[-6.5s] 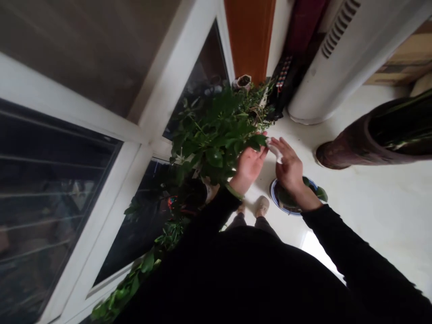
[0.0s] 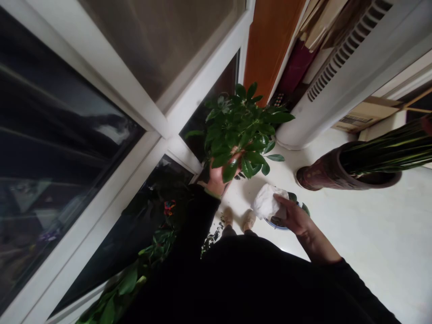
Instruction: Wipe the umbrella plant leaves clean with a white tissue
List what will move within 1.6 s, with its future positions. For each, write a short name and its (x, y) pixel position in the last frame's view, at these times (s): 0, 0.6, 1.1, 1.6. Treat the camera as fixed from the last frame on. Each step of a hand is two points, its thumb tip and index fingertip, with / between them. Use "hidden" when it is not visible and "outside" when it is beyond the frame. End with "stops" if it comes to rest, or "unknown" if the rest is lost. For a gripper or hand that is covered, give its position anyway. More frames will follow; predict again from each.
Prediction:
white tissue: (268, 202) (285, 181) (293, 183) (288, 182)
right hand: (270, 195)/(268, 192) (297, 170)/(291, 171) (287, 183)/(288, 178) (295, 181)/(294, 179)

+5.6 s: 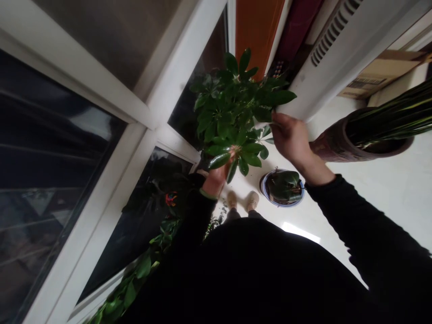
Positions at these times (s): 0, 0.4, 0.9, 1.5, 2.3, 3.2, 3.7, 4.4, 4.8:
white tissue: (271, 124) (270, 147) (267, 163) (248, 182) (282, 169) (267, 158) (279, 164) (274, 162) (285, 178)
left hand: (223, 150)/(232, 145) (228, 144)/(237, 140) (223, 145)/(233, 138) (215, 144)/(227, 130) (242, 142)/(254, 134) (245, 139)/(269, 131) (245, 138)/(270, 133) (248, 134)/(276, 127) (248, 137)/(272, 129)
right hand: (267, 128)/(253, 126) (281, 154)/(266, 149) (273, 169)/(258, 163) (256, 188)/(243, 184) (287, 165)/(283, 159) (267, 169)/(257, 160) (288, 170)/(277, 159) (280, 171)/(267, 160) (288, 173)/(284, 169)

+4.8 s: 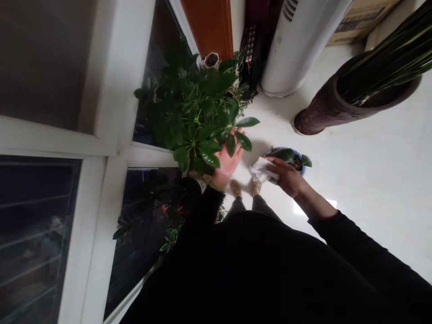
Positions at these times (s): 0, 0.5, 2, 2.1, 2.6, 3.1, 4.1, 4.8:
white tissue: (263, 170) (269, 160) (266, 132) (251, 126) (254, 125) (279, 141) (267, 157) (264, 158)
left hand: (214, 138)/(236, 124) (222, 127)/(242, 118) (224, 125)/(240, 118) (227, 125)/(241, 118) (230, 128)/(243, 126) (238, 147)/(246, 148) (250, 149)/(246, 151) (261, 151)/(255, 151)
right hand: (265, 165)/(261, 161) (275, 154)/(274, 151) (265, 128)/(272, 120) (250, 126)/(252, 117) (257, 121)/(256, 118) (286, 130)/(279, 132) (286, 152)/(283, 151) (272, 157)/(274, 159)

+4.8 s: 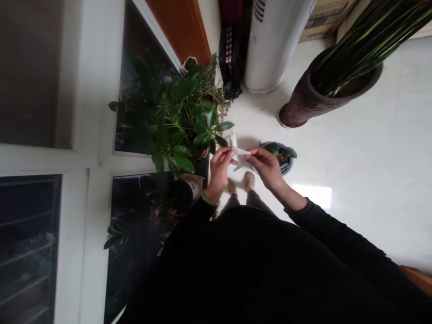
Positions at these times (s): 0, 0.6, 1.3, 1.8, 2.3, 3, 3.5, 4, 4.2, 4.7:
white tissue: (239, 156) (253, 147) (260, 157) (247, 156) (245, 141) (255, 146) (234, 127) (227, 121) (230, 122) (243, 128)
left hand: (235, 150)/(231, 150) (233, 153)/(227, 143) (237, 164)/(235, 162) (229, 148)/(223, 147) (261, 168)/(264, 155) (227, 143)/(233, 134) (208, 131)/(223, 120) (210, 130)/(225, 117) (213, 130)/(226, 119) (211, 129)/(229, 118)
right hand: (244, 155)/(248, 156) (284, 133)/(284, 143) (269, 138)/(266, 147) (267, 148)/(271, 149) (251, 144)/(253, 149) (254, 141)/(255, 139) (234, 127)/(227, 124) (222, 132)/(214, 128) (234, 125)/(223, 121) (243, 127)/(234, 124)

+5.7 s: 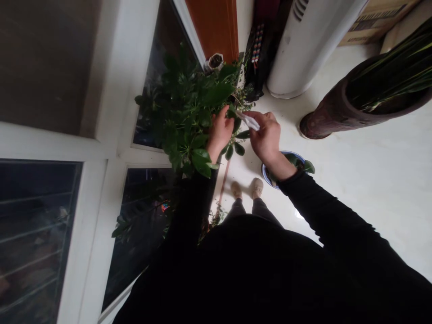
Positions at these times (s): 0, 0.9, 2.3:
white tissue: (250, 121) (237, 128) (253, 146)
left hand: (233, 117)/(232, 108) (228, 120)/(228, 129) (205, 129)/(216, 131)
right hand: (250, 122)/(242, 113) (237, 134)/(227, 125) (253, 140)/(252, 138)

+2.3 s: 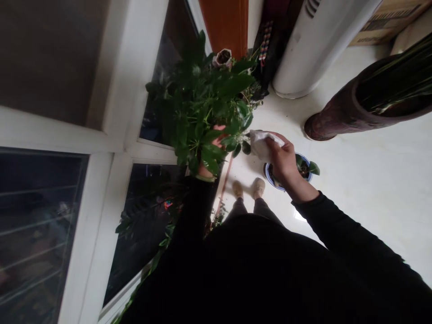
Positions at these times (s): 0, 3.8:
white tissue: (264, 144) (249, 165)
left hand: (214, 125)/(225, 128) (207, 130)/(237, 119)
right hand: (265, 137)/(263, 136) (250, 170)/(235, 159)

